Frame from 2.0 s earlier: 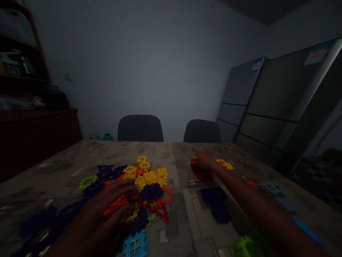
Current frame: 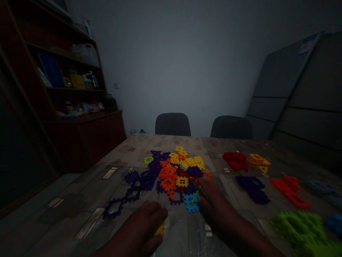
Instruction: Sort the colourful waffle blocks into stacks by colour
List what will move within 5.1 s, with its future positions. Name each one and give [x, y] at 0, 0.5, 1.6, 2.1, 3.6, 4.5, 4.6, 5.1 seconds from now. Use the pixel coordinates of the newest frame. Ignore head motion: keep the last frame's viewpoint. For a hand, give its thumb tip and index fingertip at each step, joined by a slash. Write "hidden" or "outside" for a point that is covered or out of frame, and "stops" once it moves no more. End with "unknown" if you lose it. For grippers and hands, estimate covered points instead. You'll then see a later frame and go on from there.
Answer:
heap of mixed waffle blocks: [175, 173] [177, 172] [168, 190] [170, 189] [172, 189] stops
solid purple waffle block: hidden hidden hidden hidden [195, 233] [195, 233] [194, 232] [222, 227]
left hand: [161, 238]/[170, 221] [174, 181]/[177, 167] unknown
right hand: [199, 197]/[196, 181] [185, 170]/[186, 163] [175, 160]/[175, 155] [183, 167]/[183, 161] [203, 225]/[195, 197] [205, 238]/[198, 216] [198, 255]/[194, 214] [225, 243]/[212, 206]

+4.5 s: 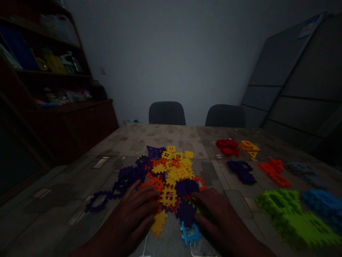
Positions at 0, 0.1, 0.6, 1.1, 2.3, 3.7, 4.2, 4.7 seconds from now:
solid purple waffle block: [186, 212] [186, 212] [211, 206] [216, 215] [214, 210] [224, 224] [223, 224] [224, 228]
square purple waffle block: [187, 187] [187, 187] [187, 187] [194, 187] [202, 207] outside outside [212, 232]
left hand: [149, 216]/[161, 207] [150, 214]/[161, 205] [158, 205]/[169, 194] [192, 196]/[197, 183] [207, 222]/[211, 186] outside outside/[179, 249] outside/[215, 214]
right hand: [196, 216]/[189, 198] [189, 231]/[186, 197] [213, 219]/[203, 189] [223, 218]/[211, 193] [222, 234]/[208, 199] [239, 240]/[221, 216] [238, 245]/[216, 209] [244, 234]/[224, 204]

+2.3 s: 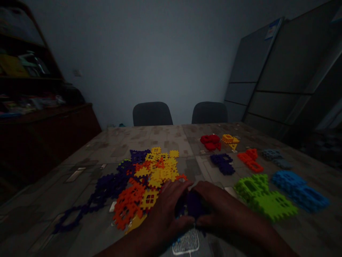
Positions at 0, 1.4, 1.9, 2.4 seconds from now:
solid purple waffle block: [194, 206] [206, 217] [204, 217] [205, 221]
square purple waffle block: [183, 204] outside outside [193, 226]
left hand: [190, 218]/[192, 183] outside outside/[163, 251] [193, 253]/[196, 209]
right hand: [203, 227]/[190, 196] [220, 229]/[204, 209] [219, 234]/[200, 204] [224, 222]/[206, 198]

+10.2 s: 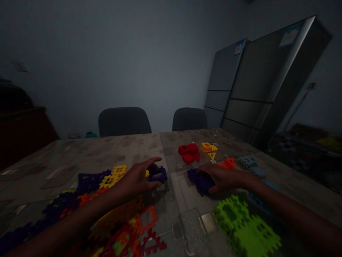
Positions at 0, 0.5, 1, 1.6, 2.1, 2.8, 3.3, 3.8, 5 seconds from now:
purple frame waffle block: [158, 174] [179, 161] [207, 167] [204, 169] [205, 170] [206, 170] [205, 169] [204, 169] hidden
left hand: [160, 182]/[162, 159] [182, 169]/[181, 150] [211, 167]/[208, 159] [190, 173]/[189, 168] [187, 183]/[195, 166] [196, 178]/[195, 169] [192, 181]/[194, 168] [194, 177]/[195, 168] [186, 177]/[190, 170]
right hand: [211, 192]/[197, 177] [214, 166]/[208, 162] [219, 159]/[214, 158] [209, 177]/[199, 166] [203, 176]/[202, 171] [205, 177]/[205, 174] unknown

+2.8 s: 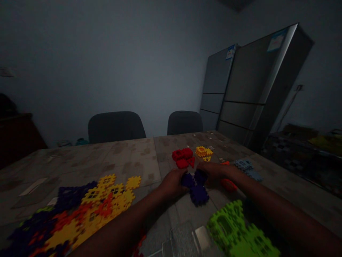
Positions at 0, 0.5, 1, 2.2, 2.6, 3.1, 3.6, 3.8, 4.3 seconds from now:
left hand: [191, 186]/[189, 175] [186, 190]/[188, 174] [188, 184]/[190, 175] [180, 185]/[184, 177] [182, 219]/[195, 216] [181, 211]/[195, 208] [185, 185]/[184, 185] [184, 179]/[183, 176] [185, 182]/[186, 175]

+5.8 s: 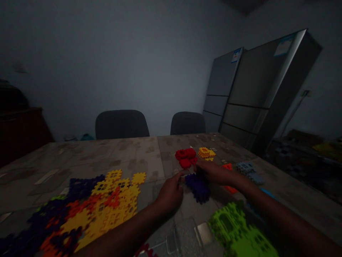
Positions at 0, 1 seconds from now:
left hand: [179, 189]/[186, 174] [180, 195]/[191, 180]
right hand: [201, 175]/[198, 175] [206, 173]/[207, 171]

